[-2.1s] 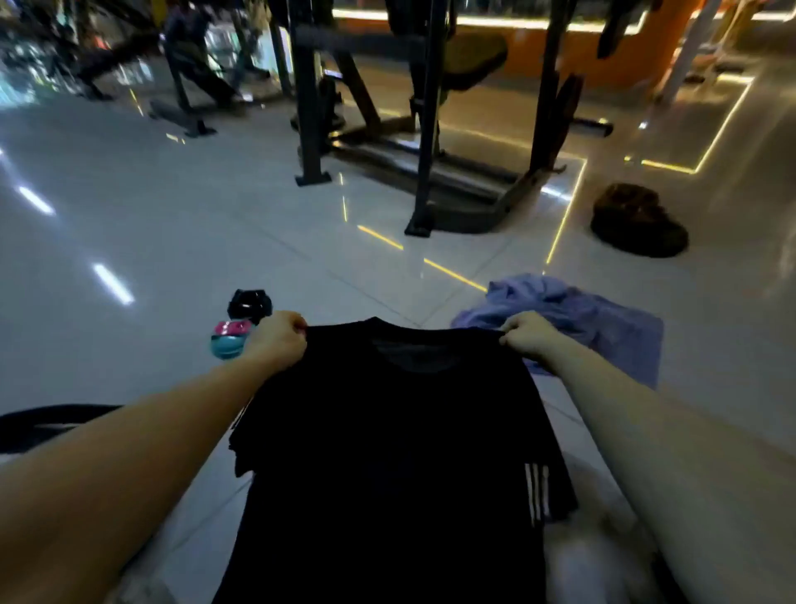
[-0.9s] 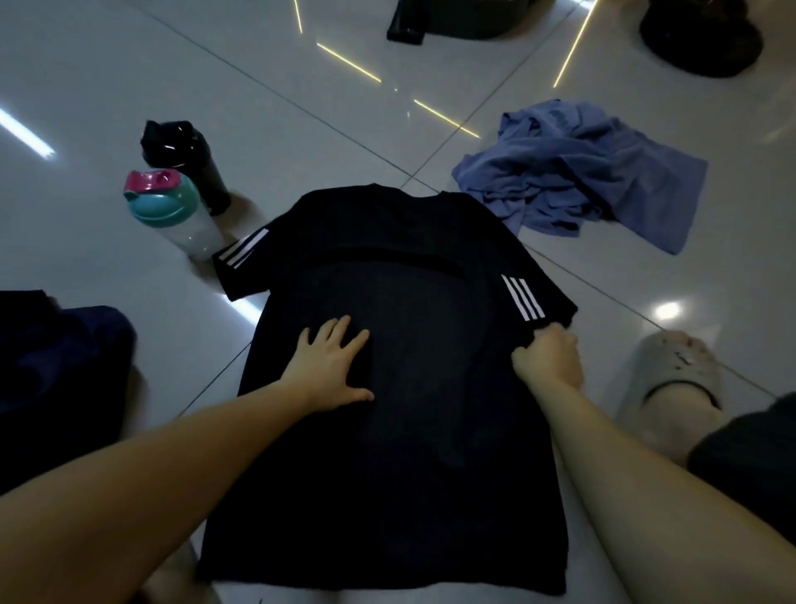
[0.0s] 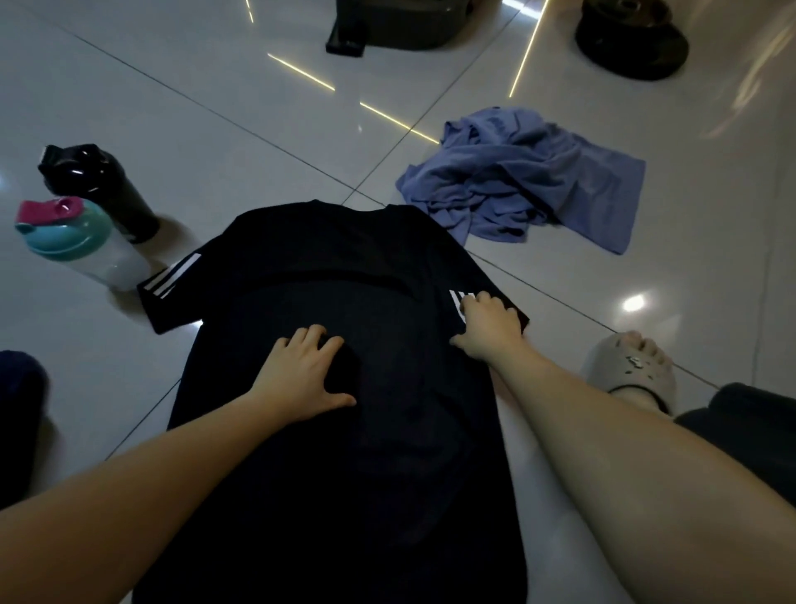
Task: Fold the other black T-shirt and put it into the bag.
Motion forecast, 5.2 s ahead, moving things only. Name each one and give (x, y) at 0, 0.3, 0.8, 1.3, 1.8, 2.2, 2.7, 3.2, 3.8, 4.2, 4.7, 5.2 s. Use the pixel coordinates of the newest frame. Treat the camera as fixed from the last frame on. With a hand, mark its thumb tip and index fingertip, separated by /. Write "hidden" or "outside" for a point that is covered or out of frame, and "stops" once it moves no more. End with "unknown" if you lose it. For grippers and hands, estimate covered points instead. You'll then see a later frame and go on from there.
black T-shirt with white sleeve stripes: (342, 392) (344, 378) (346, 367) (346, 371) (339, 394) (338, 398) (338, 402) (346, 406) (350, 376) (357, 352) (342, 341) (362, 350)
left hand: (359, 397)/(340, 333) (375, 373)/(350, 319) (392, 329)/(371, 285) (423, 365)/(408, 302) (404, 420)/(386, 351) (404, 440)/(383, 370) (390, 547)/(405, 451) (306, 443)/(292, 406) (215, 329)/(198, 320) (190, 281)/(187, 284) (178, 193)/(170, 193) (249, 269)/(251, 266)
right hand: (454, 337)/(468, 310) (486, 295)/(490, 297) (540, 222)/(542, 221) (535, 296)/(547, 299) (472, 454)/(495, 445) (517, 521)/(530, 539) (524, 541)/(547, 573) (417, 450)/(422, 435) (341, 344)/(340, 308) (296, 298)/(283, 263) (252, 274)/(254, 251) (300, 257)/(313, 266)

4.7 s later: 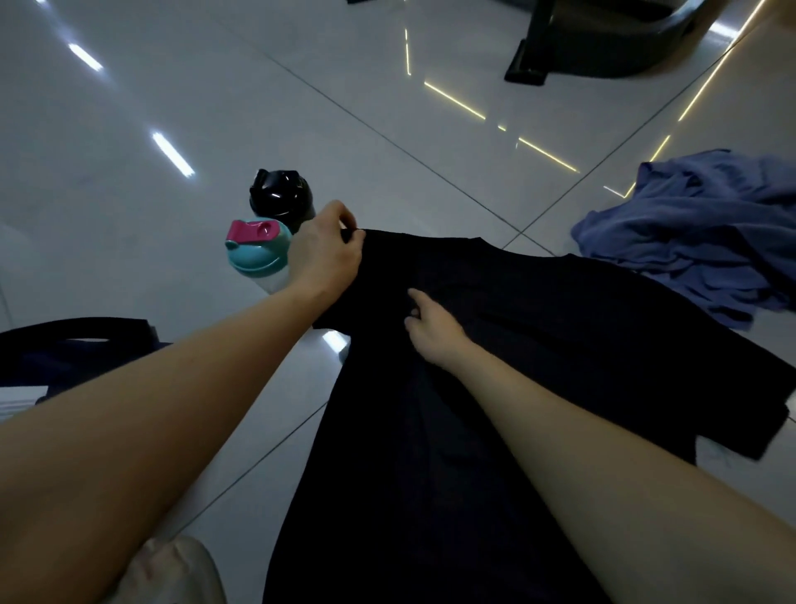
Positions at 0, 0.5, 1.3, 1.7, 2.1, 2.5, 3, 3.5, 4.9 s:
black T-shirt with white sleeve stripes: (498, 417) (513, 429) (504, 451) (505, 477) (511, 505) (524, 532) (533, 528) (529, 513) (528, 474)
left hand: (360, 227)/(353, 227) (408, 311)/(409, 308) (359, 425)/(352, 419) (332, 480)/(321, 476) (314, 553)/(300, 542) outside/(347, 598) outside outside (396, 442)/(382, 440)
right hand: (407, 316)/(410, 289) (458, 305)/(464, 314) (508, 311)/(502, 295) (496, 338)/(503, 320) (387, 483)/(383, 490) (347, 496)/(376, 484) (411, 526)/(414, 519) (399, 590)/(410, 587) (507, 331)/(537, 330)

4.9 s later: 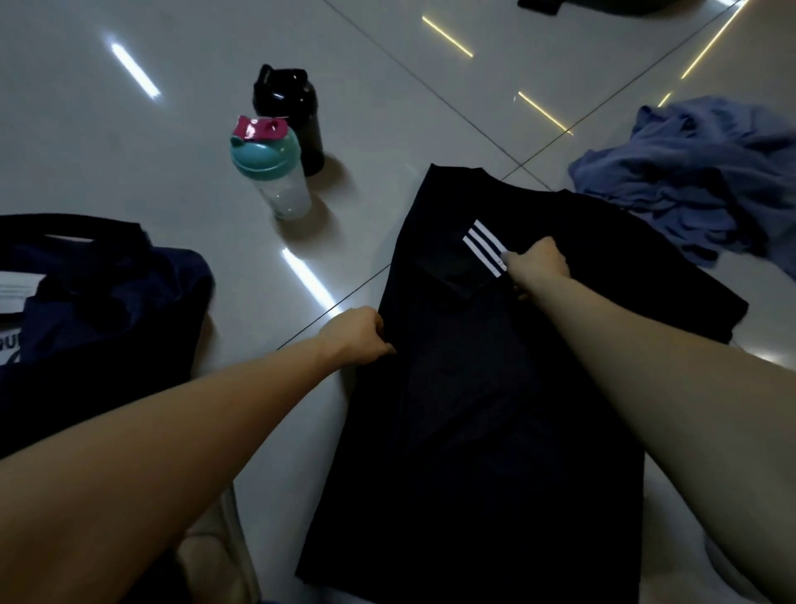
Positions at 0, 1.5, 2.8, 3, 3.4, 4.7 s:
black T-shirt with white sleeve stripes: (510, 380) (512, 374) (514, 349) (515, 346) (509, 368) (511, 400)
left hand: (393, 349)/(379, 348) (430, 368)/(412, 367) (437, 166)/(435, 154) (446, 225)/(444, 198) (434, 318)/(428, 274) (418, 376)/(434, 320)
right hand: (502, 255)/(529, 257) (514, 270)/(510, 261) (531, 249)/(530, 256) (519, 250)/(530, 232) (450, 306)/(449, 271) (474, 403)/(450, 368)

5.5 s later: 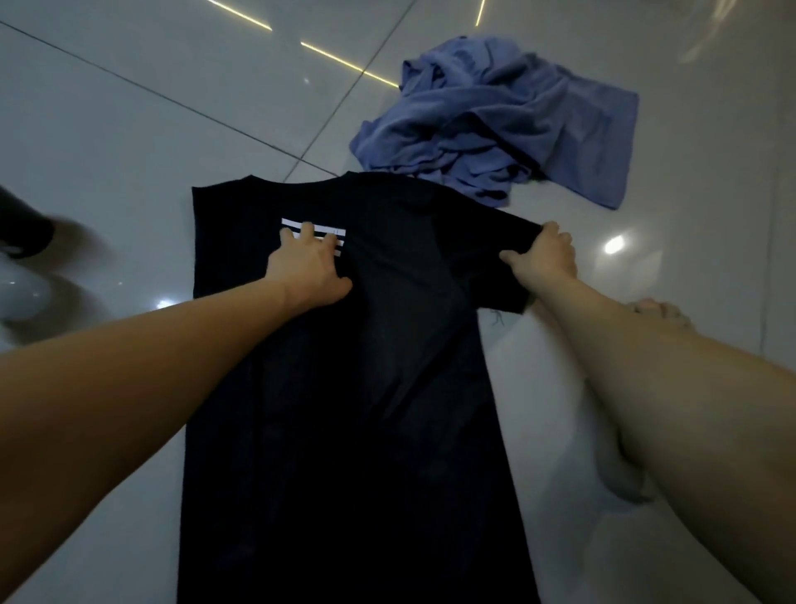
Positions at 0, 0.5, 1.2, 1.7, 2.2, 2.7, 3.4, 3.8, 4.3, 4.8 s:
black T-shirt with white sleeve stripes: (348, 380) (347, 378) (340, 376) (332, 383) (321, 386) (319, 385) (321, 399) (317, 390) (318, 365) (319, 352)
left hand: (349, 280)/(331, 244) (382, 290)/(335, 235) (391, 216)/(370, 229) (344, 251)/(336, 244) (305, 198)/(311, 198) (276, 242)/(277, 247) (268, 270)/(256, 259) (283, 249)/(282, 248) (271, 261)/(266, 258) (273, 244)/(267, 250)
right hand: (503, 254)/(543, 236) (497, 259)/(516, 246) (453, 212)/(464, 178) (408, 304)/(414, 282) (402, 324)/(409, 296) (406, 341)/(409, 337) (409, 374)/(409, 345) (395, 352)/(412, 353) (380, 190)/(376, 173) (386, 165)/(393, 163)

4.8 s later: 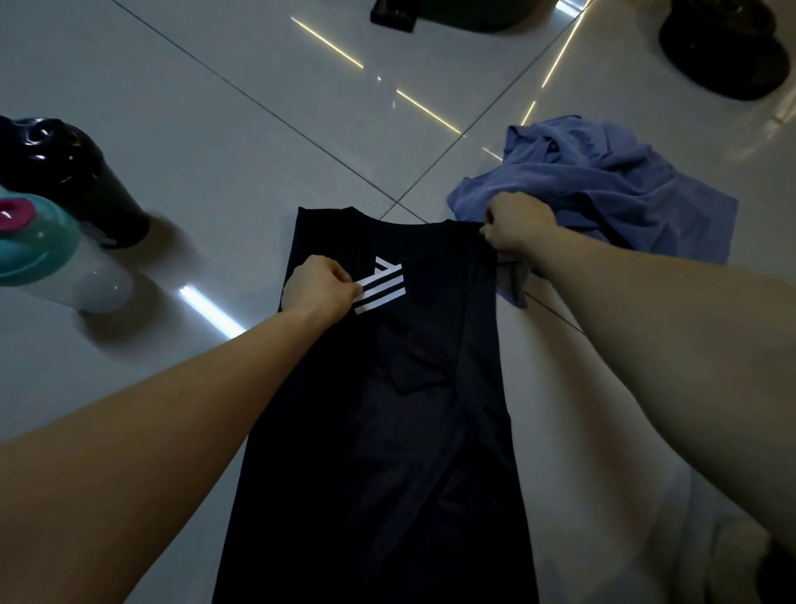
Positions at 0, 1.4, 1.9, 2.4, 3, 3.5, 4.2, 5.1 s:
black T-shirt with white sleeve stripes: (382, 405) (385, 481) (394, 510) (392, 512) (388, 490) (388, 478) (390, 474) (391, 514)
left hand: (359, 284)/(353, 289) outside outside outside outside (476, 492)/(466, 504) (497, 563)/(479, 490) outside
right hand: (486, 227)/(495, 227) outside outside outside outside outside outside outside

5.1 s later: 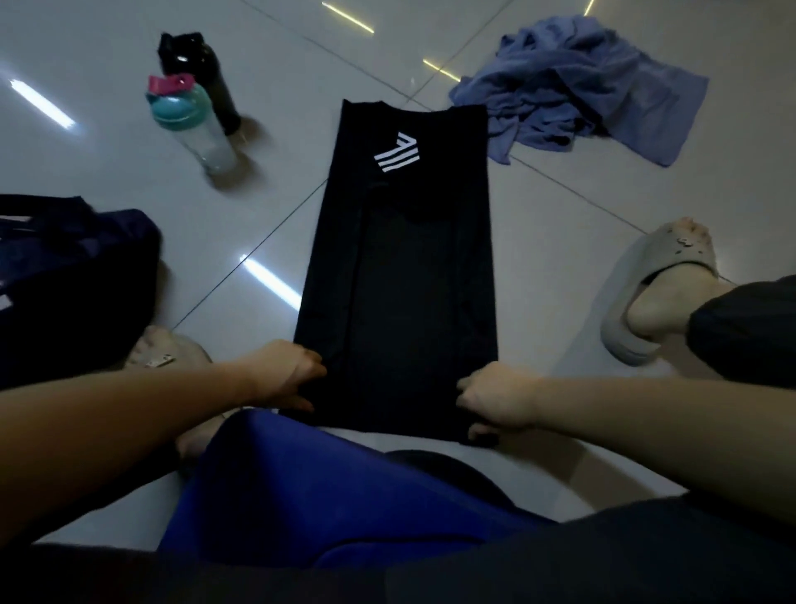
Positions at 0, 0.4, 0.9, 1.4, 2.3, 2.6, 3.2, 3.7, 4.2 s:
black T-shirt with white sleeve stripes: (404, 262) (406, 260) (404, 257) (403, 249) (407, 212) stops
left hand: (314, 408)/(321, 378) (314, 412)/(332, 372) (322, 377)/(323, 372) (304, 321)/(318, 316) (330, 206)/(339, 206) (334, 218)/(328, 213) (324, 206)/(323, 214) (314, 206)/(314, 223) (361, 252)/(347, 219)
right hand: (468, 431)/(475, 408) (482, 434)/(477, 401) (478, 396)/(483, 386) (504, 351)/(486, 339) (492, 231)/(479, 225) (485, 226)/(485, 231) (487, 222)/(492, 232) (490, 220)/(497, 233) (449, 260)/(460, 230)

